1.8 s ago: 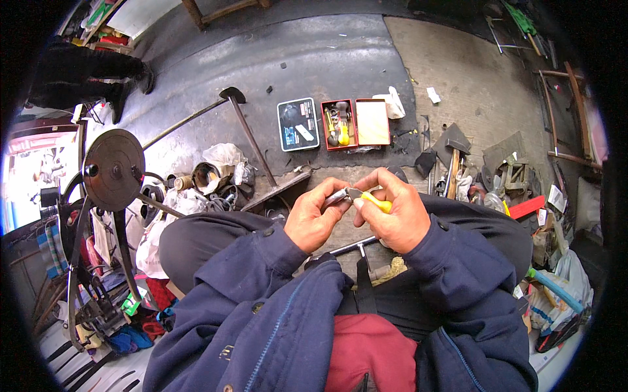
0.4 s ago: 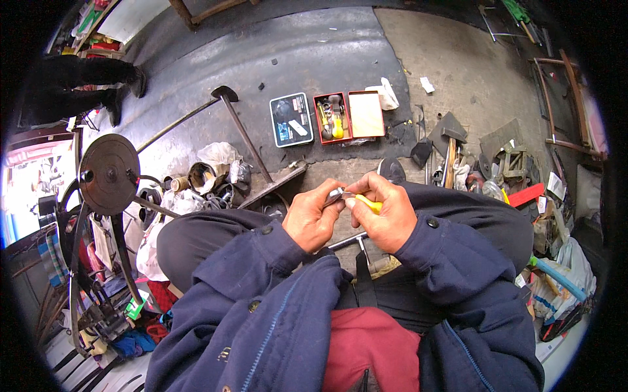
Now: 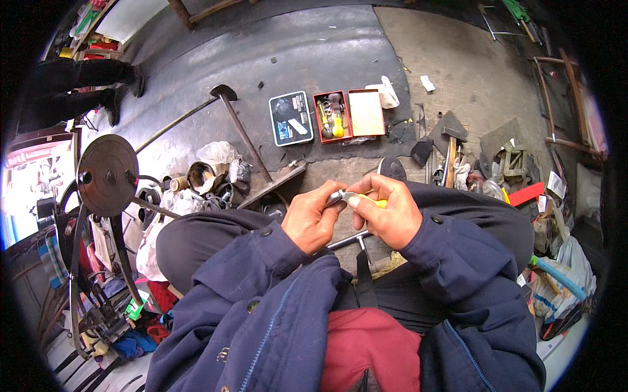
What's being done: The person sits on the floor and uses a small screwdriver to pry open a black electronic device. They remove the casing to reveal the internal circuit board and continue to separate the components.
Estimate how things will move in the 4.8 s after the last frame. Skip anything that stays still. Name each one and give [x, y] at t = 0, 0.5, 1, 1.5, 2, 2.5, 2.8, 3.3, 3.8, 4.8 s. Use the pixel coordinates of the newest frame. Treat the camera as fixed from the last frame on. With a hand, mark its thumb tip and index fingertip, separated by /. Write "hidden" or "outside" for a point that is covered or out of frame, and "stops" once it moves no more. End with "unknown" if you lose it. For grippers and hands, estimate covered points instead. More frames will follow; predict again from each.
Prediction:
black key fob remote: [335, 198] [338, 207] [339, 210] [338, 204] [330, 195] [337, 202] [341, 203] [329, 193] stops
small yellow-handled screwdriver: [369, 201] [368, 207] [369, 209] [378, 206] [375, 205] [377, 178] [373, 184] [377, 192] [373, 196] [385, 193]
silver casing trim piece: [336, 195] [339, 205] [340, 208] [338, 202] [331, 190] [336, 191] [338, 195] [326, 185] stops
left hand: [340, 205]/[346, 193] [338, 212]/[347, 201] [337, 218]/[345, 206] [348, 210]/[347, 200] [341, 197]/[341, 196] [332, 192]/[344, 198] [341, 200]/[343, 200] [331, 190]/[337, 186] [337, 196]/[343, 188] [341, 198]/[337, 188]
right hand: [351, 203]/[350, 199] [349, 207]/[349, 205] [350, 212]/[348, 209] [355, 195]/[353, 198] [363, 184]/[352, 188] [360, 181]/[354, 176] [355, 194]/[356, 194] [372, 196]/[361, 184] [375, 198]/[359, 187] [373, 197]/[366, 190]

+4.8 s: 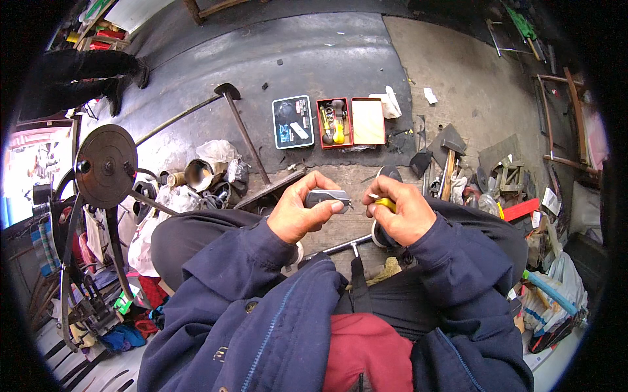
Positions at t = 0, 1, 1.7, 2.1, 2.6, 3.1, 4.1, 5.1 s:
black key fob remote: [327, 200] [334, 204] [331, 194] [333, 194] [334, 186] [334, 188] [329, 185] [329, 190]
small yellow-handled screwdriver: [384, 202] [367, 205] [363, 202] [369, 201] [372, 201] [370, 202] [371, 199] [358, 192]
silver casing trim piece: [330, 193] [337, 192] [337, 188] [342, 189] [343, 182] [343, 185] [336, 181] [332, 183]
left hand: [340, 205]/[337, 194] [332, 193]/[333, 198] [322, 170]/[331, 185] [334, 182]/[336, 190] [346, 195]/[340, 182] [343, 196]/[339, 179] [329, 187]/[330, 179] [330, 191]/[333, 186]
right hand: [372, 205]/[365, 198] [347, 206]/[357, 203] [338, 208]/[340, 206] [346, 209]/[350, 205] [350, 200]/[351, 200] [349, 207]/[351, 204] [353, 198]/[352, 192] [363, 199]/[355, 179]

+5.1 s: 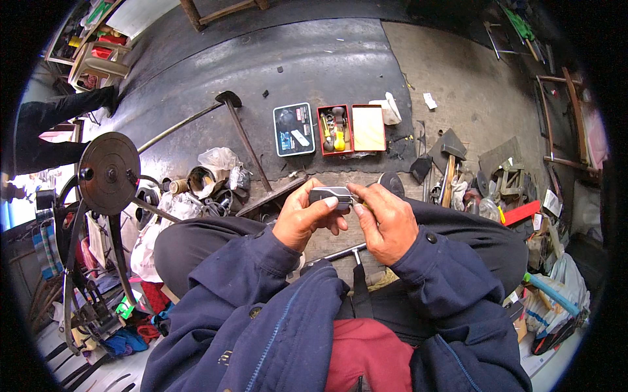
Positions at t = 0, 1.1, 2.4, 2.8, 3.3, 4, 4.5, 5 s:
black key fob remote: [330, 198] [331, 204] [334, 207] [335, 207] [335, 209] [338, 208] [335, 204] [333, 207]
small yellow-handled screwdriver: [358, 200] hidden [361, 219] [360, 219] [359, 220] [358, 220] [360, 220] [359, 225]
silver casing trim piece: [333, 191] [335, 197] [336, 201] [337, 201] [338, 203] [340, 202] [337, 199] hidden
left hand: [331, 198]/[333, 194] [341, 209]/[341, 205] [342, 212]/[340, 204] [342, 213]/[339, 207] [343, 213]/[339, 204] [341, 216]/[335, 201] [341, 213]/[346, 191] [333, 215]/[349, 191]
right hand: [363, 207]/[355, 187] [361, 210]/[355, 201] [351, 218]/[355, 207] [351, 218]/[354, 208] [351, 219]/[354, 209] [348, 217]/[350, 210] [350, 217]/[353, 208] [347, 221]/[348, 211]

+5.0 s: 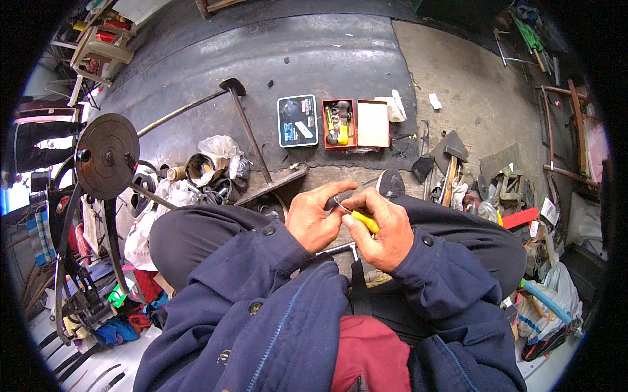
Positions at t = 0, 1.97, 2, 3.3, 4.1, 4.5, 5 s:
black key fob remote: [337, 200] [337, 218] [337, 218] [338, 226] [337, 226] [336, 231] [338, 233]
small yellow-handled screwdriver: [363, 220] [383, 214] [383, 214] [372, 233] [375, 232] [376, 239] [373, 241]
left hand: [336, 208]/[353, 185] [338, 204]/[346, 206] [338, 204]/[346, 207] [342, 216]/[346, 221] [342, 213]/[346, 217] [339, 221]/[346, 223] [342, 223]/[347, 223]
right hand: [351, 215]/[353, 205] [365, 220]/[366, 211] [366, 221]/[366, 213] [358, 233]/[359, 229] [359, 234]/[362, 227] [361, 239]/[362, 234] [359, 242]/[360, 236]

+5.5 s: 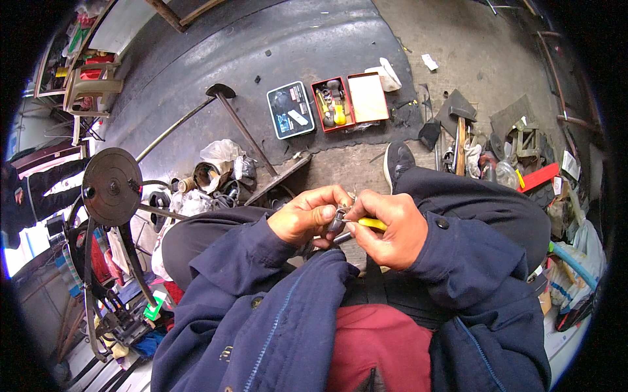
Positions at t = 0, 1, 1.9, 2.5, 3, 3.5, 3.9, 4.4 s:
black key fob remote: [336, 222] [332, 212] [337, 215] [336, 216] [333, 196] [337, 195] [324, 180] [316, 178]
small yellow-handled screwdriver: [371, 223] [377, 219] [364, 224] [362, 220] [377, 192] [371, 190] [373, 191] [378, 182]
silver casing trim piece: hidden hidden hidden [336, 222] [337, 216] [337, 211] [337, 207] [346, 193]
left hand: [336, 208]/[346, 210] [336, 207]/[339, 206] [345, 211]/[344, 214] [346, 207]/[344, 211] [334, 179]/[337, 183] [339, 182]/[344, 182] [319, 167]/[324, 167] [307, 161]/[319, 157]
right hand: [356, 230]/[356, 217] [364, 225]/[360, 213] [363, 225]/[362, 219] [362, 221]/[360, 214] [355, 201]/[352, 188] [346, 197]/[356, 193] [347, 198]/[354, 195] [356, 188]/[357, 183]

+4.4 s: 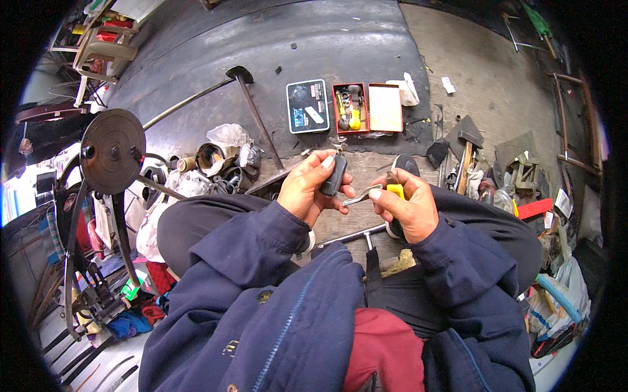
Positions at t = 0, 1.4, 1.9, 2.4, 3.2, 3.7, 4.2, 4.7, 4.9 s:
black key fob remote: [334, 176] [346, 187] [345, 182] [352, 177] [353, 183] [356, 189] stops
small yellow-handled screwdriver: [394, 189] [407, 182] [412, 179] [400, 187] [399, 195] [395, 201] stops
silver casing trim piece: [361, 195] [380, 179] [380, 177] [378, 186] stops
left hand: [328, 158]/[338, 156] [350, 182]/[360, 177] [356, 187]/[362, 185] [359, 188]/[365, 187] [366, 199]/[369, 193] [365, 205]/[365, 198] [366, 203]/[366, 200] stops
right hand: [373, 192]/[373, 187] [397, 172]/[392, 160] [396, 172]/[393, 160] [389, 177]/[383, 164] [389, 176]/[382, 170] [383, 180]/[376, 174] stops

